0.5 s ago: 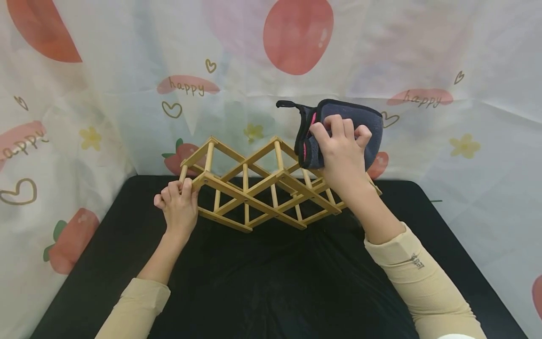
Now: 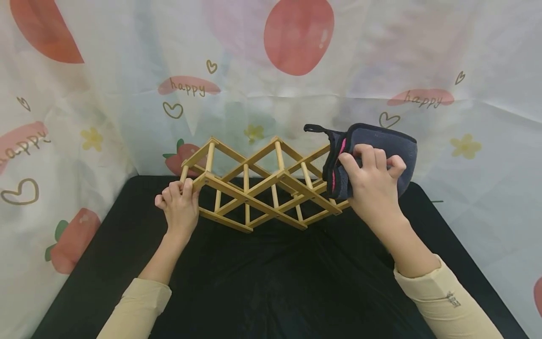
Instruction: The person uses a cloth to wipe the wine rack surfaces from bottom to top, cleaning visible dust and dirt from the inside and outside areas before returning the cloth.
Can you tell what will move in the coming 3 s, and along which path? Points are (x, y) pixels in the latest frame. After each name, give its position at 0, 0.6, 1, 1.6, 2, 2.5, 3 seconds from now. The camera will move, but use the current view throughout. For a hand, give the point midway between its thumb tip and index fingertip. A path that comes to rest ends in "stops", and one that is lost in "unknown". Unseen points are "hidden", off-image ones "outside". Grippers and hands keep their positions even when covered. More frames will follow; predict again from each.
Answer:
dark blue cleaning cloth: (371, 162) (405, 206) (402, 229) (385, 255) (377, 262) (372, 264) (371, 264)
right hand: (352, 161) (384, 207) (384, 228) (372, 255) (367, 262) (365, 266) (360, 267)

